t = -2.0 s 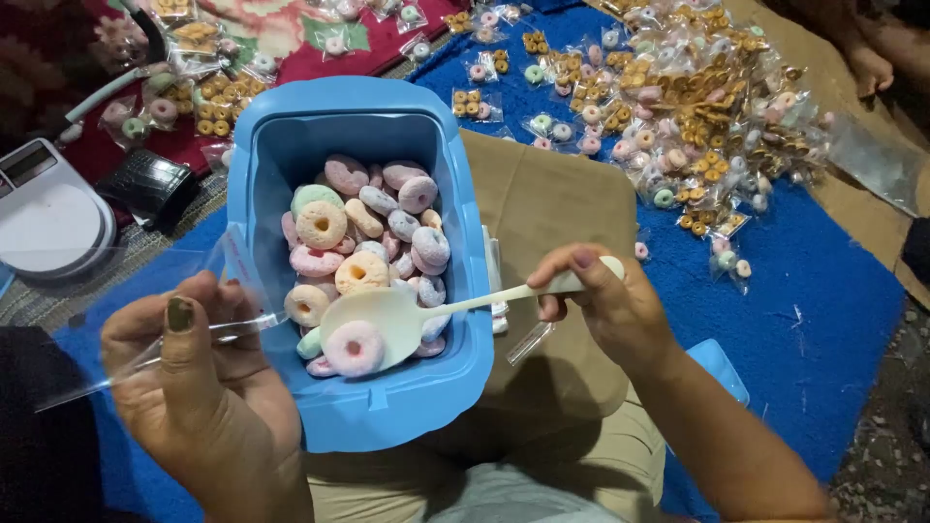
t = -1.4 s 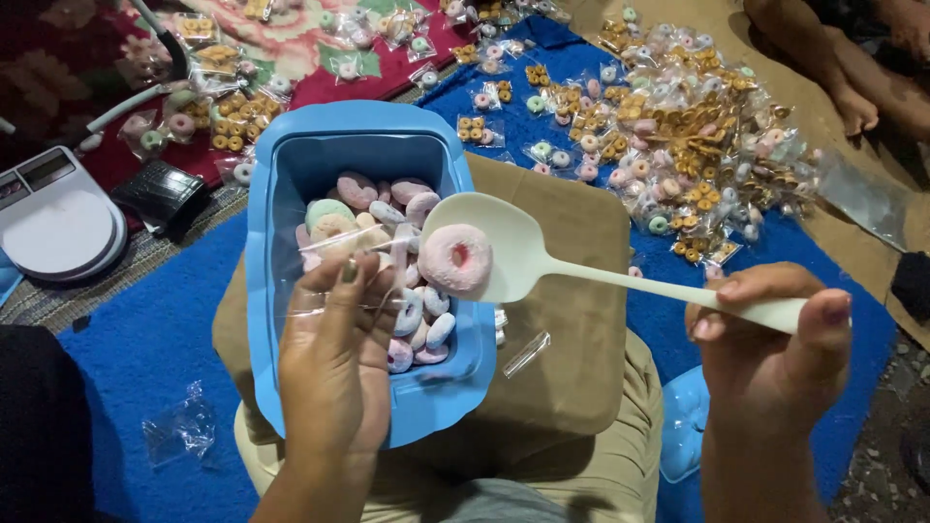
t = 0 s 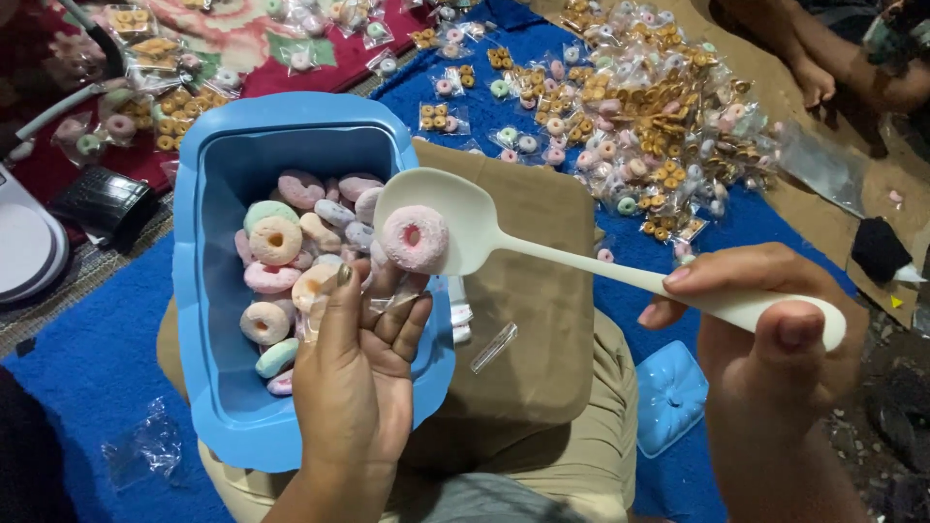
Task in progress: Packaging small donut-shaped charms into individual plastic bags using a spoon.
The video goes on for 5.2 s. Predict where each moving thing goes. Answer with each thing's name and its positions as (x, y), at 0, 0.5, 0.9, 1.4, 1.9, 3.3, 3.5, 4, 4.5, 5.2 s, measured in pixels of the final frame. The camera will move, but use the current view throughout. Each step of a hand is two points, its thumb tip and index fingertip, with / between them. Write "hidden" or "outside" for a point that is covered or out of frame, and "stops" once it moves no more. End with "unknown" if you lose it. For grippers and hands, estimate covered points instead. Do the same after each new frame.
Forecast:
white plastic spoon: (549, 254) (552, 248) (538, 264) (486, 234) (335, 344) stops
pink donut charm: (414, 237) (402, 241) (365, 250) (219, 279) (441, 320) (561, 368) (564, 369) (559, 370) (556, 375) (531, 383)
small clear plastic bag: (371, 288) (376, 280) (365, 270) (229, 288) (456, 331) (564, 367) (564, 366) (561, 365) (556, 367) (535, 368)
left hand: (351, 277)/(364, 265) (341, 276)/(361, 265) (329, 273)/(351, 243) (180, 304)/(230, 256) (416, 343)/(432, 302) (552, 373)/(549, 354) (557, 376)/(554, 347) (548, 368)/(550, 344) (537, 354)/(541, 343) (507, 356)/(516, 349)
right hand: (779, 302)/(684, 282) (761, 333)/(677, 293) (700, 402)/(637, 332) (616, 349)/(576, 324) (545, 371)/(517, 334) (597, 374)/(598, 331) (584, 367)/(579, 357) (581, 360)/(574, 357) (578, 367)/(572, 355) (571, 369)/(566, 363)

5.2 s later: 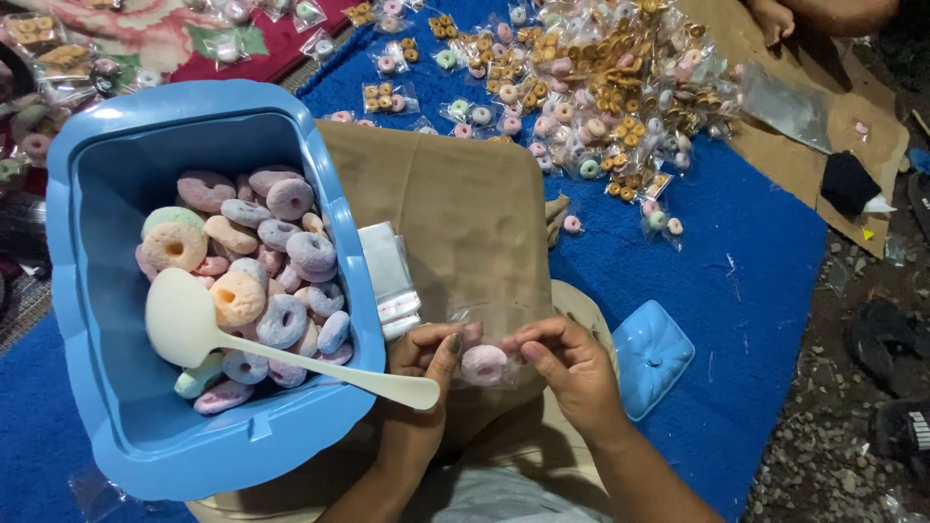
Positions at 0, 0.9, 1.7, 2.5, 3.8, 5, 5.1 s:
blue plastic tub of donut charms: (212, 286) (212, 286) (577, 177) (506, 243) (463, 242) stops
white plastic spoon: (273, 354) (273, 354) (628, 236) (547, 295) (516, 294) stops
pink donut charm: (484, 365) (436, 423) (488, 377) (380, 402) (514, 468) (520, 445) (517, 440)
small clear plastic bag: (487, 349) (444, 405) (492, 368) (385, 386) (521, 453) (519, 429) (518, 425)
left hand: (454, 340)/(465, 332) (451, 402)/(453, 393) (469, 347)/(482, 348) (351, 366)/(370, 357) (489, 452)/(504, 434) (508, 435)/(511, 390) (501, 421)/(512, 389)
right hand: (525, 344)/(520, 339) (385, 298)/(382, 274) (692, 194)/(704, 199) (597, 251)/(611, 256) (562, 460)/(560, 440) (553, 434)/(570, 420) (557, 436)/(572, 418)

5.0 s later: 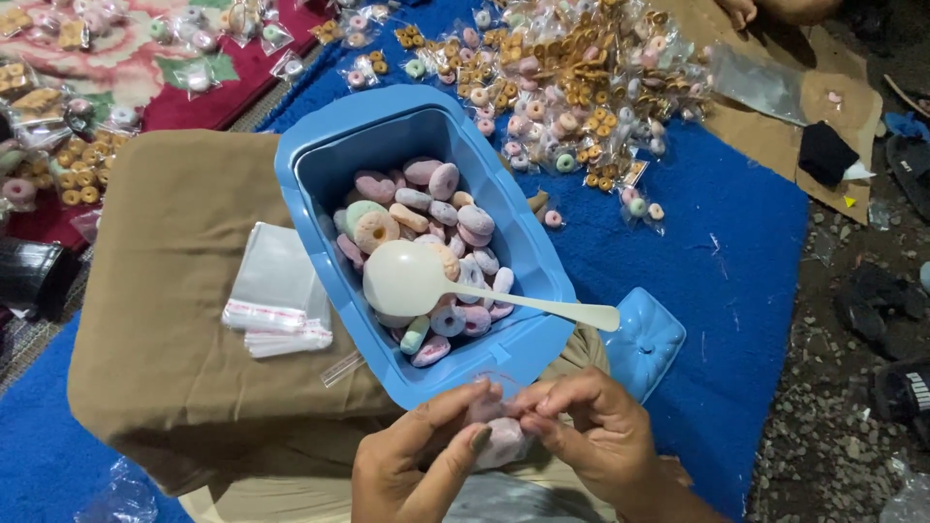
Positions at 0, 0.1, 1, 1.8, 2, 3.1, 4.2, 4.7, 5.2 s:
pink donut charm: (498, 440) (495, 435) (491, 455) (445, 446) (432, 442) (481, 468) (475, 503) outside outside
small clear plastic bag: (497, 424) (495, 420) (489, 441) (445, 437) (430, 434) (481, 453) (474, 481) (478, 515) (480, 517)
left hand: (485, 431)/(486, 387) (475, 418)/(485, 386) (478, 433)/(476, 387) (405, 429)/(390, 375) (390, 427)/(374, 379) (453, 466)/(445, 418) (445, 497)/(447, 452) (443, 510)/(454, 481) (437, 507)/(455, 478)
right hand: (531, 426)/(545, 411) (534, 428)/(547, 409) (484, 404)/(480, 380) (787, 295)/(783, 298) (650, 339)/(647, 339) (516, 461)/(521, 453) (498, 477)/(476, 438) (506, 496)/(477, 469) (512, 496)/(484, 482)

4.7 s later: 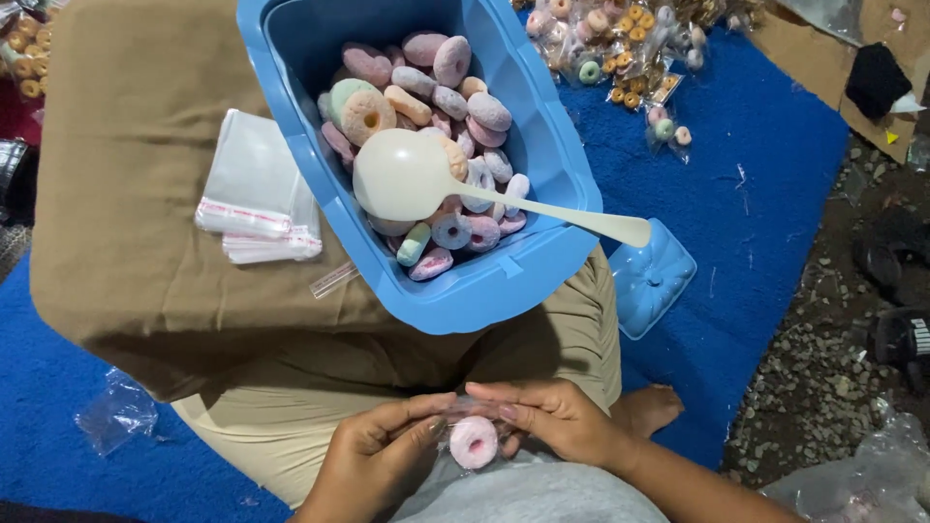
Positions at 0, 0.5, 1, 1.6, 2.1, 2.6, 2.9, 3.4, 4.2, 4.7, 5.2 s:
pink donut charm: (474, 442) (482, 441) (483, 448) (483, 436) (468, 413) (470, 400) (473, 407) (522, 409) (612, 176) hidden hidden
small clear plastic bag: (474, 431) (476, 433) (479, 437) (479, 429) (464, 406) (466, 395) (471, 402) (519, 400) (613, 168) hidden hidden
small clear plastic bag: hidden hidden hidden hidden hidden hidden hidden hidden (250, 204) (199, 192) (162, 156)
left hand: (438, 426)/(450, 399) (432, 423)/(451, 396) (429, 435)/(449, 403) (431, 445)/(454, 424) (440, 422)/(418, 366) (442, 413)/(423, 352) (445, 399)/(459, 383) (454, 431)/(458, 376) (228, 189)/(216, 191) (168, 190)/(131, 171) (162, 169)/(111, 160)
right hand: (503, 415)/(475, 388) (510, 416)/(482, 401) (513, 405)/(479, 388) (514, 395)/(477, 385) (521, 377)/(486, 351) (491, 380)/(494, 373) (492, 391)/(492, 374) (527, 366)/(537, 348) (606, 138)/(608, 143) (670, 143)/(657, 131) (708, 224)/(703, 199)

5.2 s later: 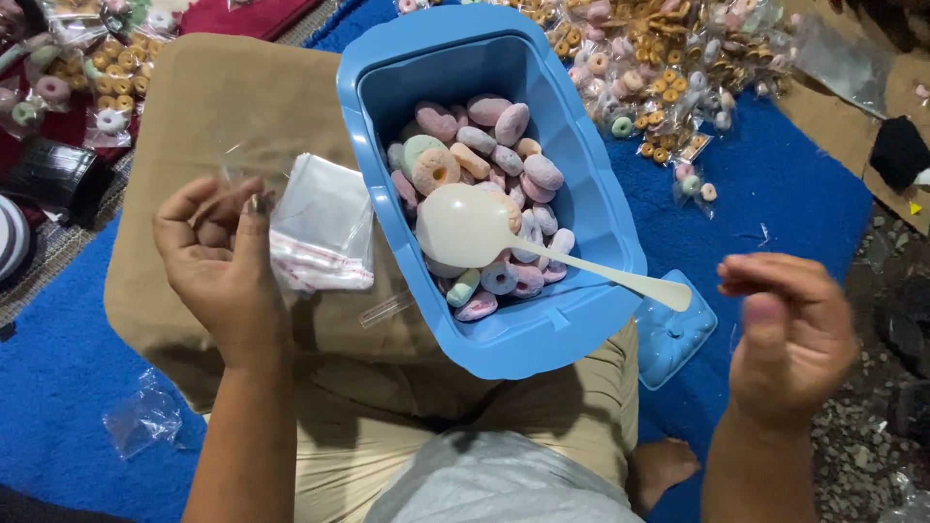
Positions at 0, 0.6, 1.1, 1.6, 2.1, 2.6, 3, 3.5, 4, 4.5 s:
blue plastic tub of donut charms: (491, 190) (491, 190) (491, 190) (491, 190) (491, 190) (495, 195) (525, 306) (525, 447) (507, 458) (517, 447)
white plastic spoon: (545, 251) (545, 251) (545, 251) (545, 251) (545, 251) (553, 219) (618, 327) (593, 403) (553, 413) (575, 409)
small clear plastic bag: (254, 189) (230, 214) (181, 239) (125, 235) (200, 280) (336, 232) (338, 373) (200, 355) (351, 313) (417, 261)
peach donut charm: hidden hidden hidden hidden hidden hidden hidden (562, 442) (531, 445) (544, 440)
left hand: (253, 200)/(213, 189) (258, 218)/(237, 210) (211, 246)/(197, 237) (148, 243)/(141, 225) (226, 306)/(201, 302) (335, 231)/(319, 229) (357, 400)/(350, 386) (210, 387)/(206, 363) (353, 303)/(340, 294) (432, 258)/(434, 223)
right hand: (751, 294)/(745, 269) (649, 411)/(657, 364) (329, 368)/(308, 334) (313, 338)/(314, 272) (538, 387)/(509, 360) (644, 201)/(602, 170) (690, 254)/(634, 233) (592, 320)/(551, 311) (556, 346)/(540, 339) (608, 361)/(571, 308)

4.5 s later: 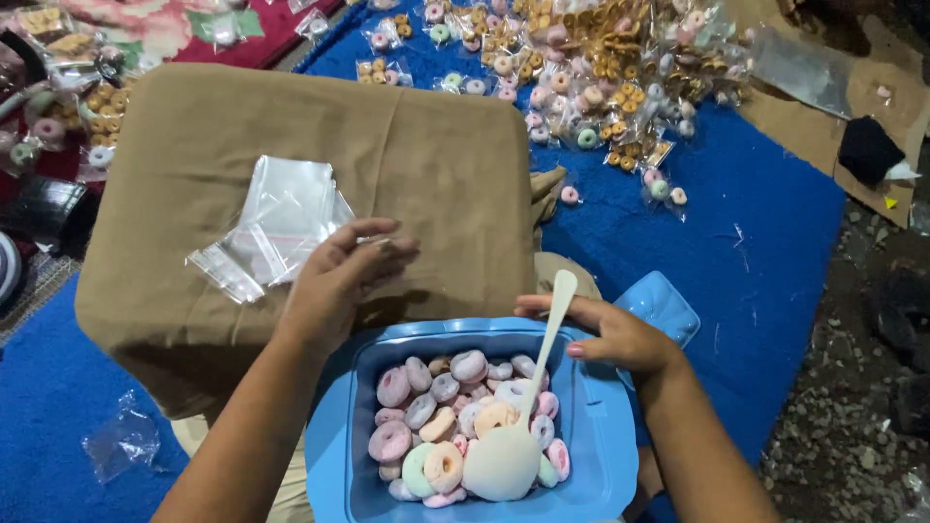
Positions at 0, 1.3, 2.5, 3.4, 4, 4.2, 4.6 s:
blue plastic tub of donut charms: (471, 429) (446, 420) stops
white plastic spoon: (532, 392) (501, 383) (629, 409) (564, 409) (594, 374) (606, 358) (604, 352)
small clear plastic bag: (371, 254) (369, 287) (354, 312) (388, 311) (403, 314) (407, 312) (432, 334)
peach donut charm: (496, 418) (476, 413) (476, 413) (462, 430) (472, 375) (474, 340) (482, 339)
left hand: (383, 249)/(387, 219) (365, 278)/(361, 252) (357, 308)/(349, 300) (385, 308)/(379, 304) (395, 314)/(384, 297) (404, 315)/(395, 295) (418, 327)/(414, 301)
right hand: (560, 341)/(527, 296) (568, 353)/(566, 304) (721, 430)/(687, 419) (645, 392)/(615, 394) (712, 365)/(686, 363) (736, 363)/(705, 357) (728, 358)/(698, 354)

